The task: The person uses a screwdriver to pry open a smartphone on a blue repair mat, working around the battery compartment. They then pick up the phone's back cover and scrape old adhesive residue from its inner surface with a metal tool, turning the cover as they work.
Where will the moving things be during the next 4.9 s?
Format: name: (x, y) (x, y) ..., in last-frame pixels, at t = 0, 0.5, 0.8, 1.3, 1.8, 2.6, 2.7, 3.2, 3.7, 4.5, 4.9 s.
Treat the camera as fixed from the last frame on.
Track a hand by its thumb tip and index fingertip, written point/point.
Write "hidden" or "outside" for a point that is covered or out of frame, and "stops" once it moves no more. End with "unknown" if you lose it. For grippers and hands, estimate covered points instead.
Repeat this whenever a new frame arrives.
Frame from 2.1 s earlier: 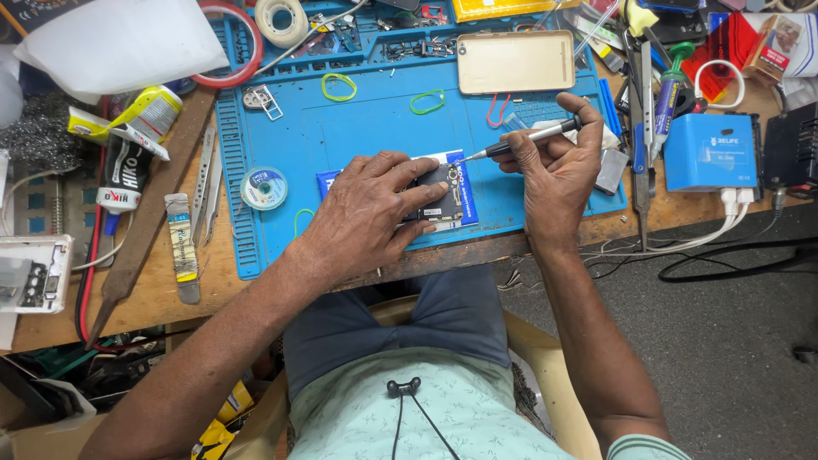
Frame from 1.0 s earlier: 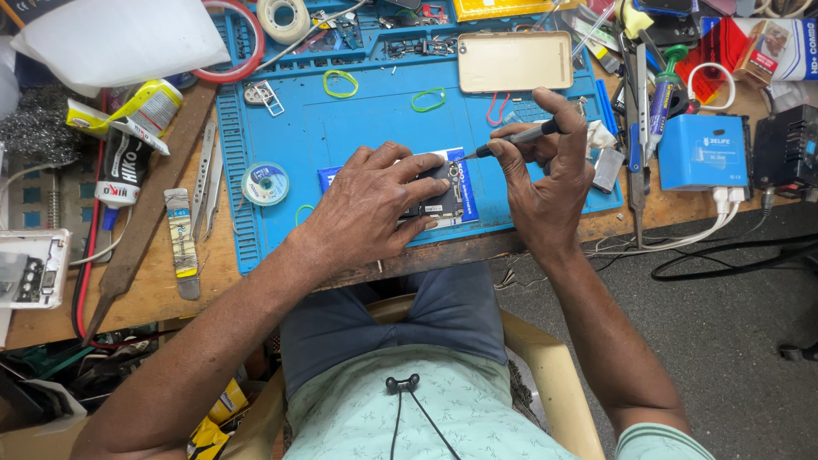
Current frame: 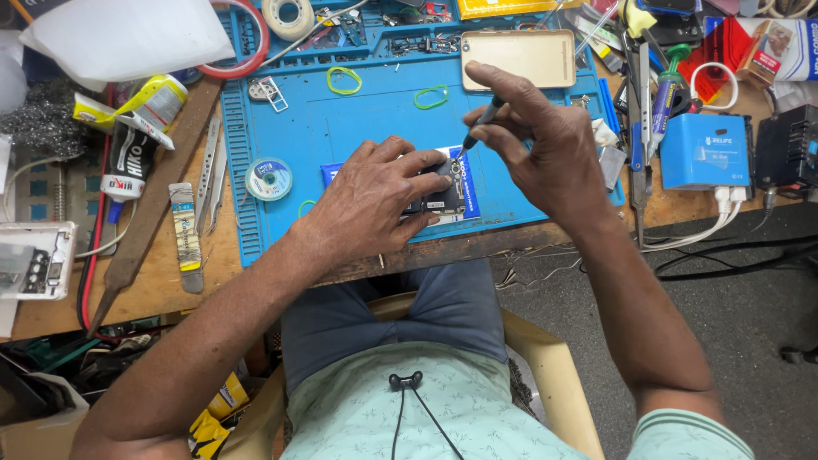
black and silver precision screwdriver: (483, 123) (486, 129) (474, 126) (477, 128) (493, 134) (384, 83) (384, 86) (455, 96) (537, 176) (507, 156) (503, 157)
left hand: (423, 220)/(440, 185) (426, 224)/(444, 187) (427, 226)/(443, 189) (428, 228)/(443, 191) (437, 227)/(454, 192) (293, 221)/(291, 203) (297, 223)/(293, 204) (315, 232)/(307, 207) (420, 233)/(422, 196) (427, 240)/(431, 191) (435, 246)/(433, 194)
right hand: (470, 132)/(477, 67) (459, 141)/(464, 86) (459, 134)/(476, 79) (458, 143)/(464, 89) (469, 139)/(488, 82) (373, 91)/(389, 22) (375, 94)/(392, 30) (451, 96)/(501, 41) (524, 172)/(582, 140) (494, 154)/(548, 117) (491, 159)/(542, 117)

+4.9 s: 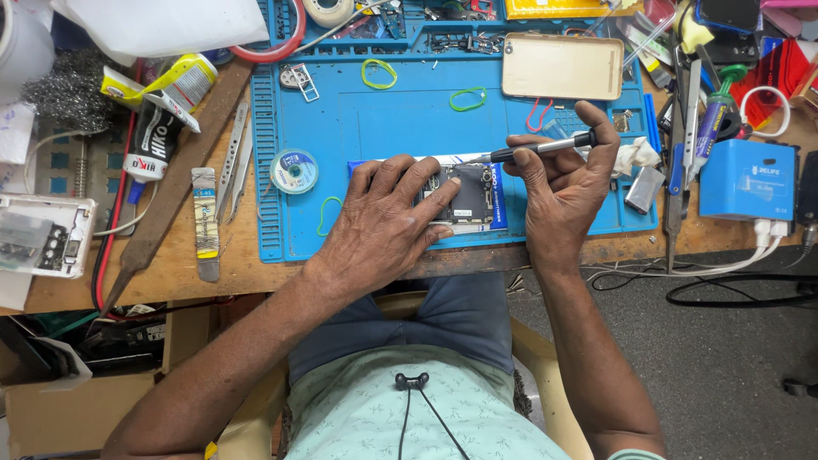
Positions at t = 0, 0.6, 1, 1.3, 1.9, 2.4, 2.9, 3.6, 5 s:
black and silver precision screwdriver: (530, 149) (531, 152) (524, 151) (517, 150) (485, 135) (483, 136) (486, 130) (492, 119) (404, 34)
left hand: (449, 237)/(453, 183) (449, 237)/(454, 182) (451, 233)/(456, 181) (448, 231)/(456, 182) (451, 229)/(456, 182) (450, 227)/(457, 182) (454, 226)/(461, 184) (456, 228)/(464, 184) (455, 254)/(457, 224)
right hand: (517, 151)/(577, 109) (518, 154)/(575, 117) (510, 156)/(566, 118) (502, 151)/(558, 111) (466, 143)/(473, 81) (465, 141)/(476, 79) (467, 143)/(483, 74) (485, 127)/(506, 55) (398, 47)/outside

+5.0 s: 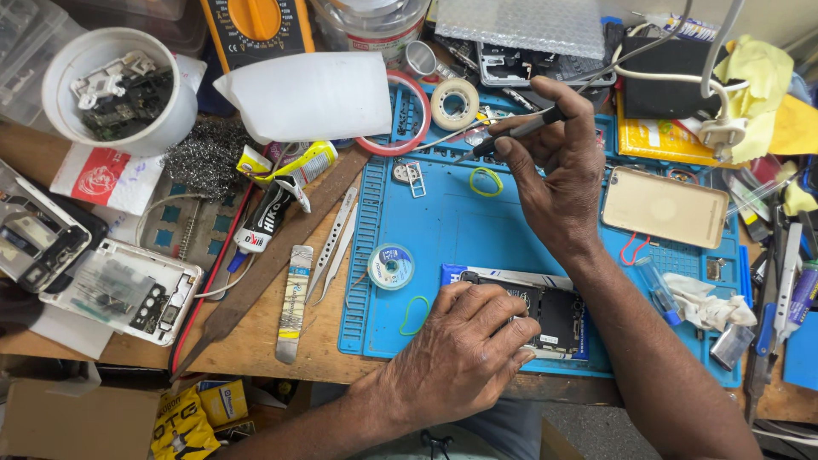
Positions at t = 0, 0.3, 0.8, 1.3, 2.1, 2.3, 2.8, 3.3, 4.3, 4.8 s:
black and silver precision screwdriver: (511, 134) (503, 141) (570, 188) (601, 307) (597, 306) (597, 305) (596, 304) (571, 316) (575, 309) (562, 301)
left hand: (526, 359)/(533, 329) (524, 357)/(531, 327) (503, 330)/(507, 276) (496, 319)/(506, 273) (499, 319)/(505, 271) (498, 318)/(504, 270) (500, 317)/(506, 268) (501, 319)/(509, 280) stops
right hand: (500, 142)/(540, 93) (496, 150)/(533, 100) (609, 209)/(693, 163) (597, 306)/(661, 291) (595, 305)/(658, 287) (597, 305)/(660, 287) (595, 305)/(659, 289) (551, 318)/(591, 285) (542, 306)/(570, 264) (540, 313)/(565, 269)

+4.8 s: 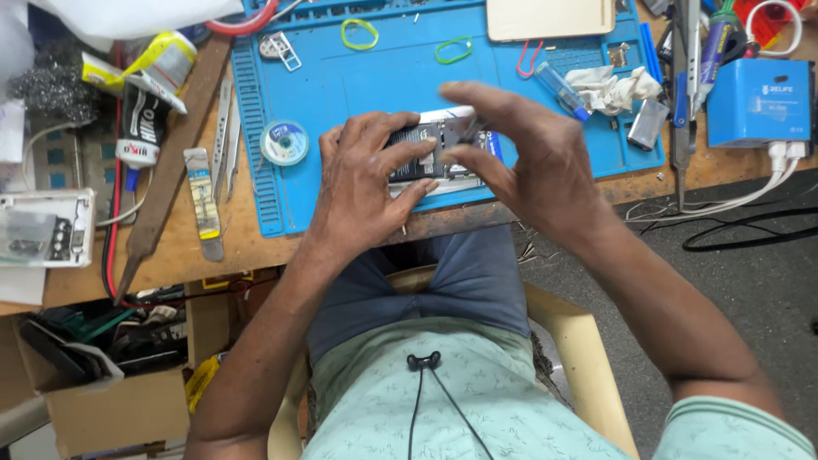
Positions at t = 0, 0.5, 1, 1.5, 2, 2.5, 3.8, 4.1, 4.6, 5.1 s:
black and silver precision screwdriver: (469, 133) (467, 138) (477, 141) (492, 139) outside outside outside outside outside (499, 28)
left hand: (432, 189)/(430, 147) (435, 186)/(432, 147) (436, 182)/(436, 142) (437, 182)/(441, 140) (388, 196)/(375, 138) (324, 109)/(289, 57) (291, 72)/(283, 28) (289, 71)/(283, 27) (311, 51)/(305, 26) (396, 88)/(395, 85)
right hand: (457, 157)/(456, 93) (456, 160)/(452, 91) (457, 153)/(464, 82) (476, 151)/(494, 89) outside outside outside (348, 2)/outside outside (487, 25)/outside

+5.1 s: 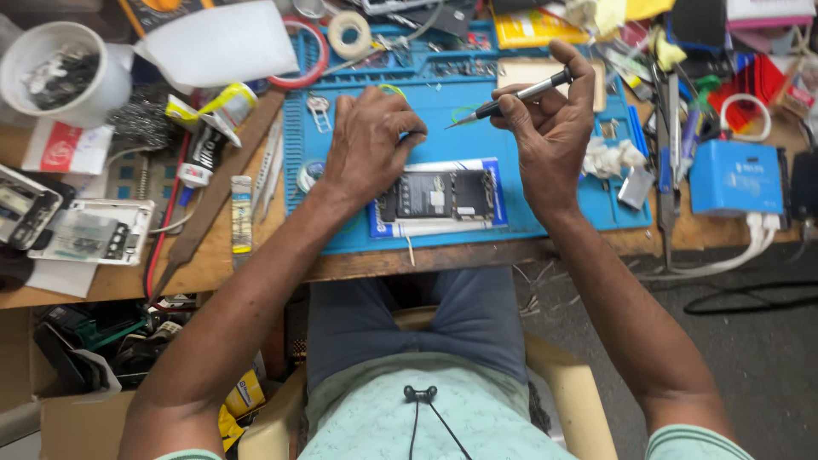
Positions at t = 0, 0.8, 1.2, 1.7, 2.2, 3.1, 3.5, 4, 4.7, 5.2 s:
black and silver precision screwdriver: (511, 100) (479, 105) (479, 105) (571, 180) (560, 186) (542, 203) (524, 197) (521, 194) (529, 189) (534, 197)
left hand: (419, 140)/(419, 138) (364, 168)/(371, 138) (368, 176)/(373, 143) (449, 239)/(476, 207) (448, 236)/(472, 211) (457, 244)/(479, 210) stops
right hand: (501, 97)/(549, 50) (472, 106)/(508, 53) (471, 104)/(507, 54) (560, 165)/(624, 132) (546, 179)/(605, 145) (522, 206)/(567, 171) (505, 205)/(524, 165) (506, 201)/(528, 157) (505, 200)/(531, 154) (504, 208)/(534, 161)

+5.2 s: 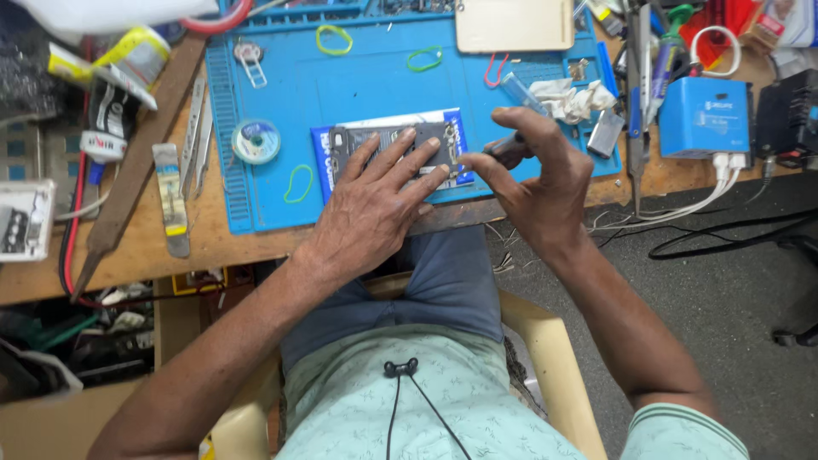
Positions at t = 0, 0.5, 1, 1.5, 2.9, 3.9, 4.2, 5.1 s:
black and silver precision screwdriver: (498, 151) (584, 106) (492, 48) outside outside (391, 3) (393, 14) (396, 13)
left hand: (422, 211)/(441, 167) (406, 197)/(417, 149) (361, 209)/(349, 164) (339, 204)/(318, 175) (344, 205)/(321, 177) (328, 92)/(324, 88) (276, 30)/(257, 30) (335, 92)/(329, 82)
right hand: (468, 165)/(496, 110) (588, 102)/(668, 62) (485, 60)/outside outside outside (383, 1)/outside (384, 13)/outside (392, 4)/outside

